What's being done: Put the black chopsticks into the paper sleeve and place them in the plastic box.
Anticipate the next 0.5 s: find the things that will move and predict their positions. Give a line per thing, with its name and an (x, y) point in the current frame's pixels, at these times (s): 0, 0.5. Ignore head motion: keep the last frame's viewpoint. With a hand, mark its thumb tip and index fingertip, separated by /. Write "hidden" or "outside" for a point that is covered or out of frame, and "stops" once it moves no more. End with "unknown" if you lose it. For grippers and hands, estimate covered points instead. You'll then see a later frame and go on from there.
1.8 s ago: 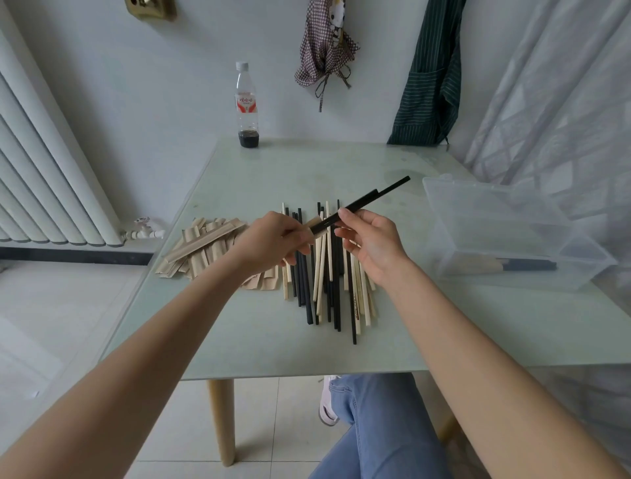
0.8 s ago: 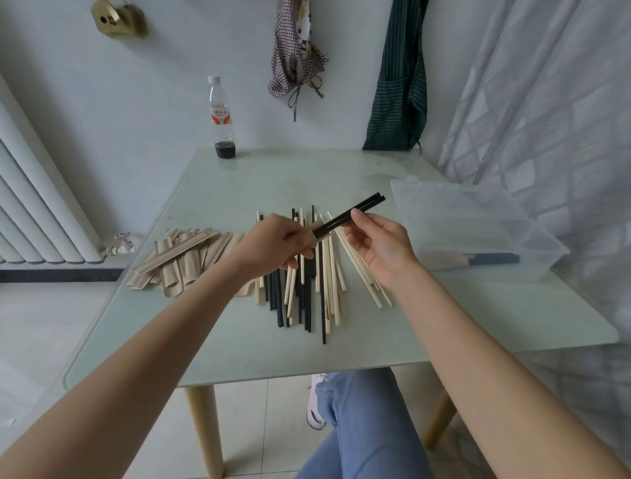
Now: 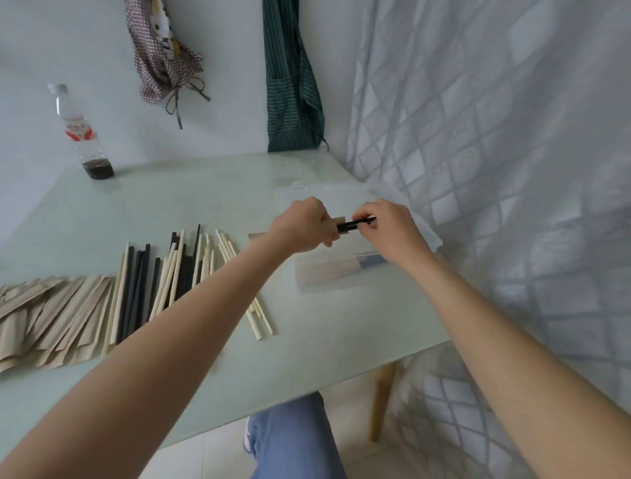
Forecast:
brown paper sleeve: (296, 233) (335, 258)
pair of black chopsticks: (345, 227) (370, 251)
left hand: (336, 229)/(332, 241) (357, 253)/(352, 259)
right hand: (364, 220)/(352, 217) (381, 246)/(379, 254)

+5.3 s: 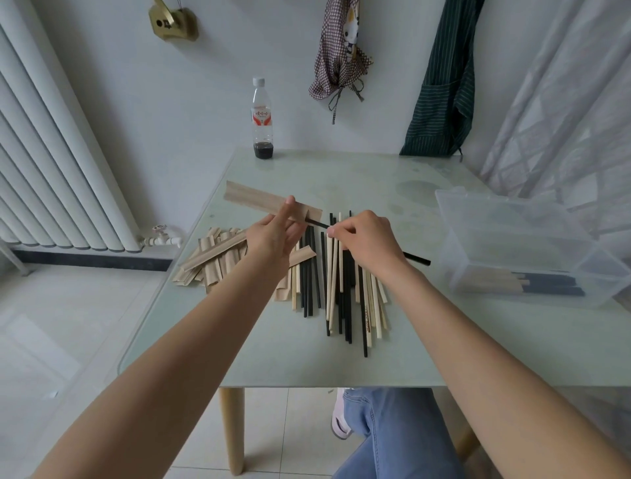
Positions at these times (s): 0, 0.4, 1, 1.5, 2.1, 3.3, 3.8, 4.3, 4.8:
brown paper sleeve: (273, 202) (270, 216) (267, 240) (272, 240) (271, 240) stops
black chopstick: (365, 240) (364, 237) (334, 248) (310, 247) (308, 245) stops
black chopstick: (362, 294) (362, 294) (362, 294) (362, 294) (362, 294) (376, 292) (377, 265) (378, 230) (363, 233)
left hand: (295, 200)/(299, 209) (296, 219)/(298, 222) (289, 240)/(291, 242) (294, 243)/(294, 244) (293, 239)/(291, 244) stops
right hand: (330, 225)/(333, 238) (327, 226)/(321, 231) (329, 243)/(327, 246) (333, 247)/(332, 245) (366, 231)/(362, 240) (367, 283)/(361, 285) (380, 251)/(376, 261) (378, 225)/(376, 225) (361, 231)/(364, 232)

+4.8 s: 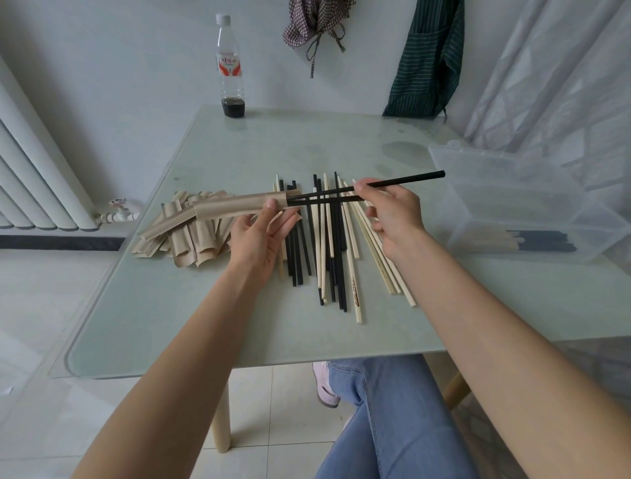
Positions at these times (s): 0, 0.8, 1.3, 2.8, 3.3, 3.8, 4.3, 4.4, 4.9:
brown paper sleeve: (246, 204) (251, 202) (252, 199) (253, 193) (325, 161) (448, 180) (486, 218) (484, 224) (490, 236)
black chopstick: (290, 203) (296, 202) (298, 201) (296, 200) (364, 175) (476, 191) (512, 228) (508, 231) (520, 236)
black chopstick: (360, 187) (330, 195) (324, 196) (300, 196) (369, 171) (483, 186) (518, 225) (513, 229) (523, 232)
left hand: (272, 201)/(271, 203) (276, 198)/(280, 199) (279, 196)/(288, 204) (279, 201)/(288, 205) (373, 173)/(357, 190) (477, 181)/(469, 170) (514, 216)/(500, 209) (510, 218)/(497, 217) (378, 172)/(386, 176)
right hand: (356, 186)/(360, 187) (367, 184)/(358, 189) (356, 192)/(359, 192) (361, 196)/(366, 196) (429, 177)/(433, 175) (557, 184)/(546, 182) (546, 213)/(569, 216) (539, 216)/(563, 220) (467, 175)/(447, 180)

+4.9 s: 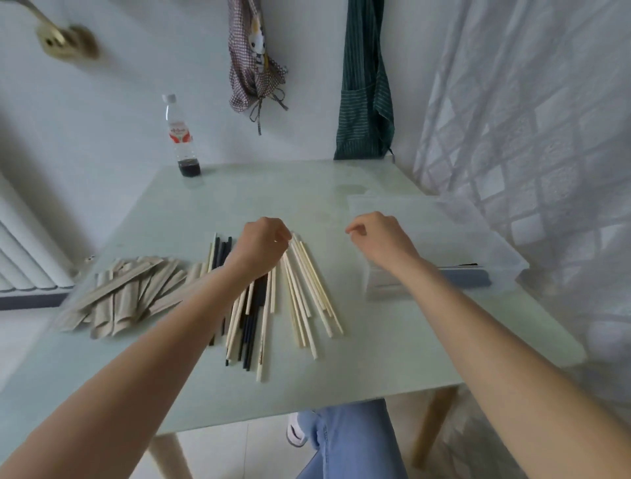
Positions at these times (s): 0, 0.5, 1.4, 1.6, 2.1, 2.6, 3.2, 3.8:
brown paper sleeve: (180, 294) (180, 294) (167, 292) (168, 292) (167, 295) (164, 292) (168, 263) (152, 249)
black chopstick: hidden (264, 272) (264, 272) (262, 273) (264, 265) (247, 232) (219, 247) (215, 274)
left hand: (277, 234)/(290, 235) (193, 292)/(204, 286) (155, 290)/(164, 290) (154, 289)/(168, 284) (162, 288)/(171, 289) (174, 278)/(160, 291) (153, 249)/(156, 252) (135, 237)/(157, 227)
right hand: (358, 230)/(345, 234) (233, 298)/(243, 276) (253, 288)/(261, 289) (261, 283)/(264, 280) (267, 282)/(266, 274) (238, 261)/(238, 273) (229, 258)/(222, 260) (218, 272)/(214, 294)

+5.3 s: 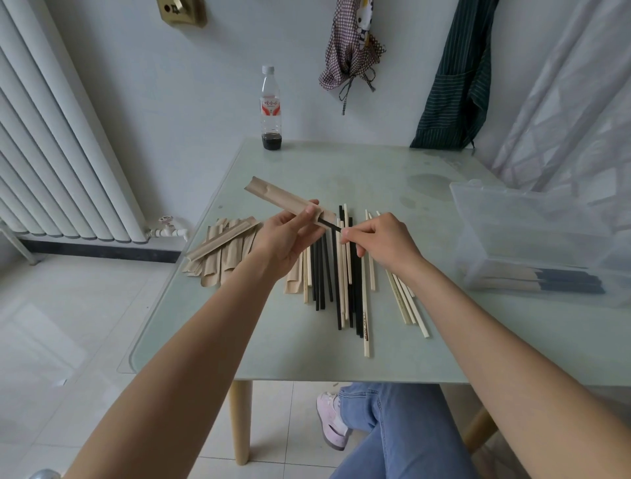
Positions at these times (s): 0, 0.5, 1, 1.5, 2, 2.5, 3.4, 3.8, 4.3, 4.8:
brown paper sleeve: (290, 201) (289, 201) (265, 207) (262, 217) (260, 220) (261, 220) (267, 219) (279, 214) stops
black chopstick: (347, 231) (331, 222) (309, 219) (302, 223) (300, 226) (301, 223) (309, 221) (320, 217) (317, 214) (320, 210)
black chopstick: hidden hidden (360, 280) (360, 280) (360, 280) (366, 283) (390, 207) (387, 207) (369, 209) (358, 207)
left hand: (313, 210)/(320, 207) (314, 210)/(319, 214) (294, 212)/(299, 216) (292, 217)/(300, 222) (291, 220)/(297, 225) (294, 218)/(299, 222) (300, 218)/(305, 223) (311, 213)/(316, 217) (308, 211)/(312, 215) (312, 207)/(316, 210)
right hand: (342, 226)/(338, 241) (343, 220)/(342, 235) (357, 226)/(358, 237) (379, 212)/(363, 237) (361, 277)/(366, 271) (368, 271)/(364, 273) (382, 202)/(377, 213) (368, 204)/(365, 216) (396, 202)/(393, 211) (407, 199)/(407, 203)

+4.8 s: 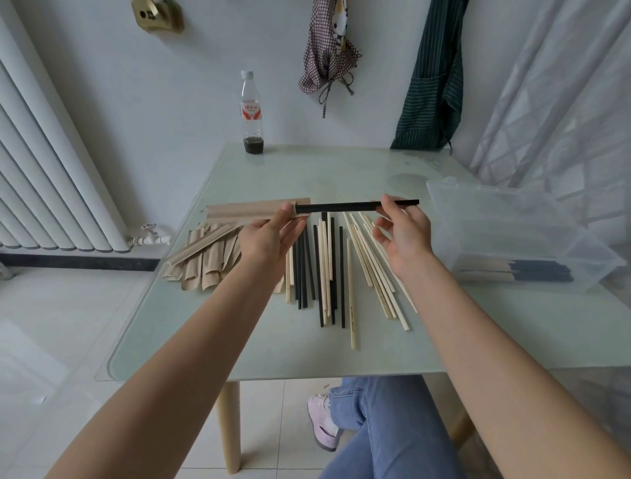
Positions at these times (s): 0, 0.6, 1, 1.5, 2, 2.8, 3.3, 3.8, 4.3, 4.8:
brown paper sleeve: (257, 210) (258, 208) (275, 205) (369, 211) (493, 226) (486, 263) stops
black chopstick: (299, 210) (302, 209) (318, 210) (412, 221) (528, 234) (520, 263) stops
black chopstick: (335, 205) (316, 205) (321, 206) (417, 217) (533, 230) (522, 260) stops
black chopstick: hidden hidden hidden hidden hidden hidden (311, 256) (311, 256) (308, 259) (319, 236)
left hand: (291, 207)/(295, 211) (293, 206)/(295, 210) (310, 206)/(311, 208) (406, 213)/(408, 218) (482, 215)/(497, 209) (490, 232)/(491, 232) (333, 212)/(351, 209) (252, 238)/(247, 243) (243, 246)/(242, 242) (243, 234)/(247, 227)
right hand: (382, 196)/(383, 200) (401, 195)/(389, 195) (394, 202)/(381, 204) (451, 224)/(437, 219) (561, 242)/(542, 235) (516, 231)/(507, 230) (397, 214)/(382, 204) (325, 252)/(321, 253) (321, 256)/(313, 259) (315, 230)/(317, 235)

